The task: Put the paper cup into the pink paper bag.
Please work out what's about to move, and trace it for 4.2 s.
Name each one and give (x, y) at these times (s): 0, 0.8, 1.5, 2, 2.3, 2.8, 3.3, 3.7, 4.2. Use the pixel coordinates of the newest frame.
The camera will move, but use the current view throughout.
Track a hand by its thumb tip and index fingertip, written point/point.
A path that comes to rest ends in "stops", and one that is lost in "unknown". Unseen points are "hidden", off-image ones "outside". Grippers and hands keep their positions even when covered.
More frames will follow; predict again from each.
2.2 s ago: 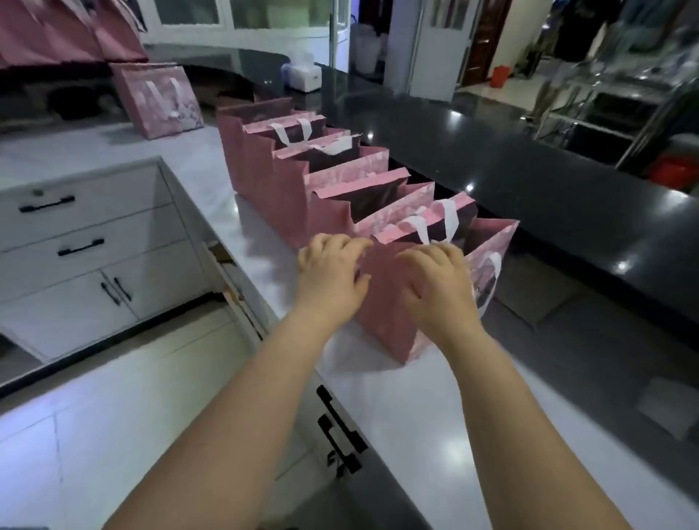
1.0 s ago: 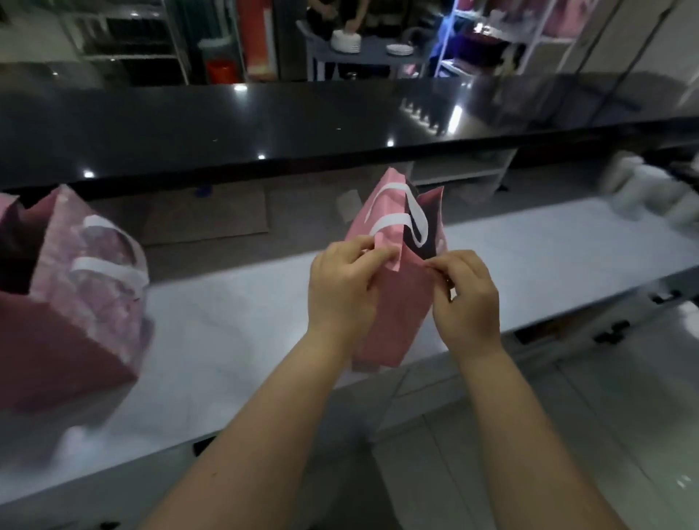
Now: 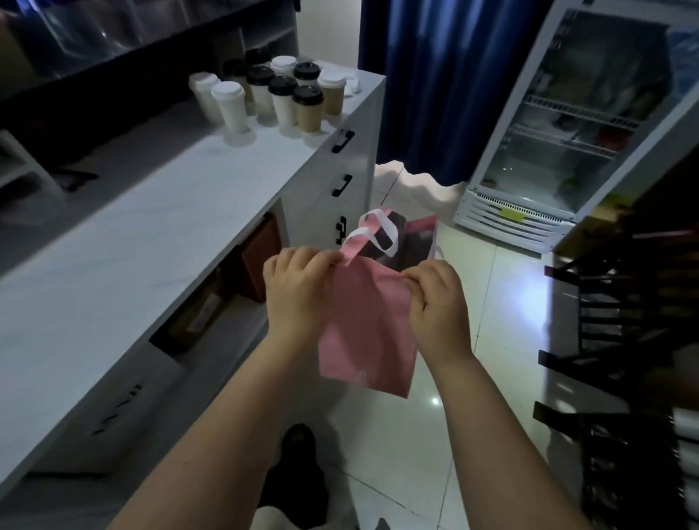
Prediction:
pink paper bag with white handles: (374, 306) (207, 143) (206, 163) (206, 163) (206, 163) (206, 163) (205, 153) (202, 156) (198, 154)
white paper cup with white lid: (232, 108) (232, 108) (232, 108) (232, 108) (225, 112) (229, 108) (183, 11) (145, 22) (151, 21)
left hand: (328, 268)/(334, 263) (135, 75)/(136, 67) (130, 21)/(128, 11) (208, 47)/(202, 47) (210, 49)/(203, 53) (218, 52)/(208, 61) (182, 47)/(178, 40) (179, 92)/(165, 81) (177, 102)/(112, 63)
right hand: (412, 280)/(406, 278) (207, 83)/(203, 81) (160, 39)/(152, 34) (226, 85)/(211, 69) (228, 109)/(208, 88) (235, 106)/(217, 81) (191, 22)/outside (161, 34)/outside (157, 18)/outside

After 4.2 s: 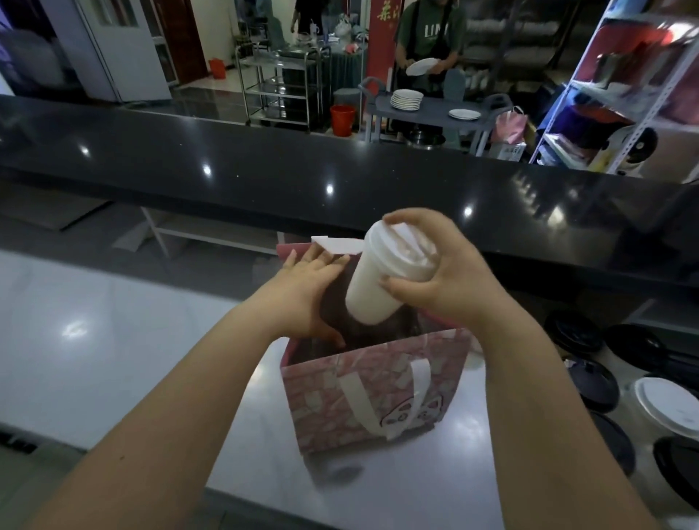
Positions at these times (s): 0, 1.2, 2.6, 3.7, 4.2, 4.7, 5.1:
pink paper bag with white handles: (374, 366) (401, 382) (376, 374) (370, 381) stops
white paper cup with white lid: (388, 271) (345, 386) (349, 358) (365, 356) stops
white paper cup with white lid: (500, 320) (500, 320) (500, 320) (496, 319) (476, 321) (489, 319) (506, 285)
left hand: (347, 342)/(352, 257) (336, 425)/(348, 300) (341, 336)/(341, 276) (485, 281)/(499, 267) (486, 304)/(494, 293) (492, 302)/(496, 293) (464, 280)/(475, 259)
right hand: (382, 281)/(385, 220) (350, 416)/(340, 348) (332, 345)/(338, 296) (508, 324)/(507, 288) (476, 324)/(479, 295) (492, 336)/(481, 295) (508, 311)/(497, 258)

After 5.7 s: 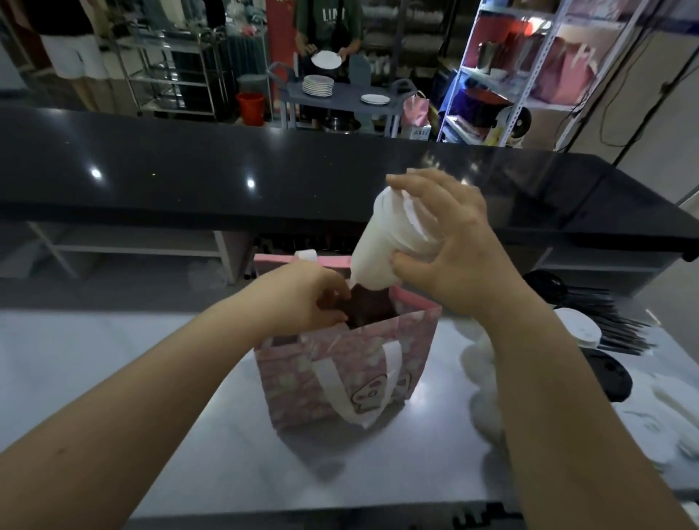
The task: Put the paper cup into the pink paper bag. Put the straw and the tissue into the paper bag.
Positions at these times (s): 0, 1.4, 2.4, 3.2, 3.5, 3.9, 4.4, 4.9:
white paper cup with white lid: (391, 238) (371, 329) (368, 348) (377, 340) (377, 340) hidden hidden hidden
left hand: (344, 316)/(354, 298) (351, 373)/(341, 271) (357, 363)/(358, 260) (347, 321)/(354, 272) (344, 319)/(352, 296) (519, 395)/(507, 358) outside outside
right hand: (395, 261)/(389, 181) (383, 339)/(364, 293) (357, 378)/(355, 318) (376, 320)/(371, 284) (383, 313)/(382, 284) (559, 429)/(552, 382) outside outside

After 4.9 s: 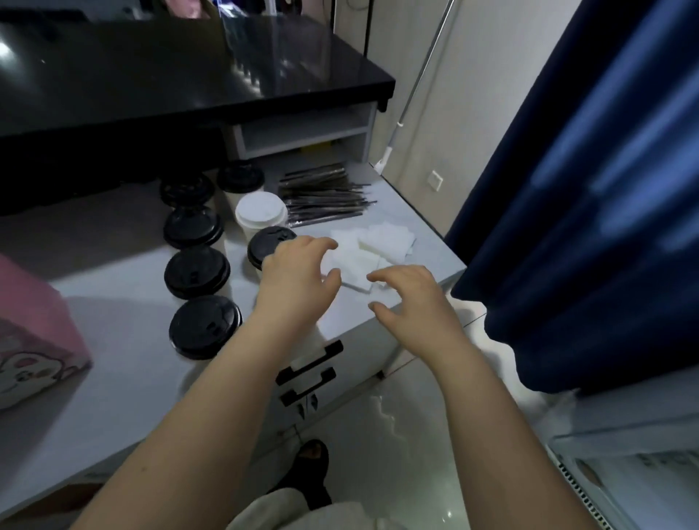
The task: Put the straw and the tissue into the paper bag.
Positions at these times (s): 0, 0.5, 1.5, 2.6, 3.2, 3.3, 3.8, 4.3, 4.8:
black wrapped straws: hidden hidden (320, 188) (313, 163) (184, 271) (134, 327) outside outside outside
left hand: (336, 265)/(333, 240) (316, 188)/(314, 169) (313, 194)/(310, 181) (300, 169)/(280, 134) (141, 317)/(80, 282) (93, 386)/(9, 354) outside outside outside
right hand: (372, 302)/(366, 275) (354, 202)/(349, 183) (332, 193)/(327, 189) (324, 165)/(328, 160) (210, 262)/(195, 265) (171, 309)/(142, 318) outside outside outside

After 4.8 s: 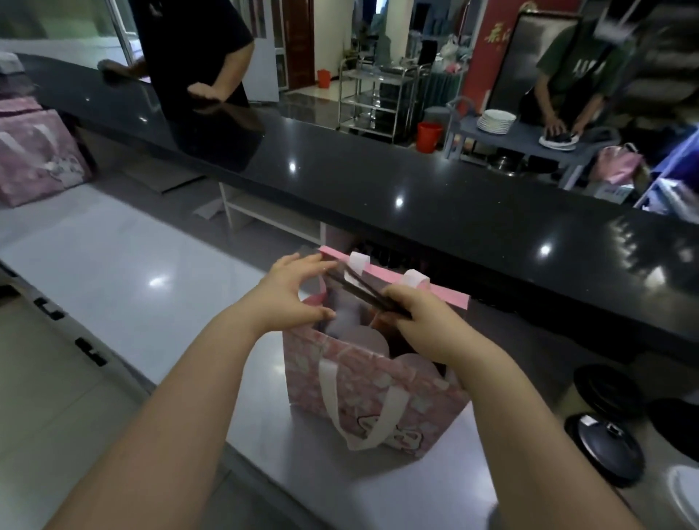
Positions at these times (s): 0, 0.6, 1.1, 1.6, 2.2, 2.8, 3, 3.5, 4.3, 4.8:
white tissue: outside outside outside outside outside outside outside outside (655, 410) (385, 304)
left hand: (333, 312)/(336, 260) (324, 294)/(334, 271) (432, 403)/(453, 381) outside outside outside outside outside (556, 387)/(560, 336) (346, 292)/(357, 266)
right hand: (382, 313)/(367, 310) (388, 335)/(379, 312) (472, 457)/(470, 420) outside outside outside outside outside (672, 407)/(693, 393) (385, 296)/(380, 283)

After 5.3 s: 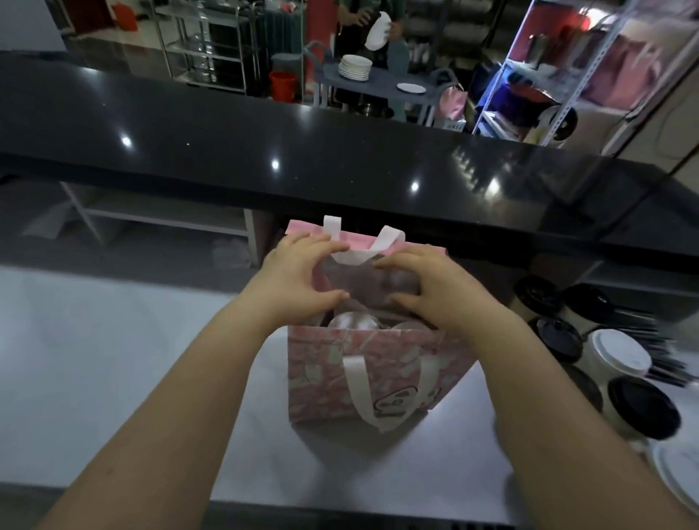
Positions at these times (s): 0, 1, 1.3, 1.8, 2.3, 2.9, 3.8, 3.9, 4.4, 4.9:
pink paper bag with white handles: (371, 344) (384, 338) (379, 345) (369, 336) (379, 343) (381, 343) (381, 348) (383, 348) (385, 353) (374, 356)
left hand: (346, 291)/(349, 239) (326, 330)/(332, 318) (312, 323)/(316, 318) (325, 304)/(321, 291) (316, 299)/(307, 291) (305, 304)/(311, 279) (311, 308)/(309, 283) (326, 300)/(327, 262) (367, 298)/(371, 299) (341, 300)/(342, 299)
right hand: (388, 295)/(375, 260) (443, 314)/(436, 312) (439, 311)/(441, 310) (419, 293)/(422, 288) (430, 288)/(438, 279) (427, 301)/(428, 288) (438, 288)/(430, 280) (430, 282)/(417, 266) (390, 297)/(384, 301) (419, 285)/(411, 290)

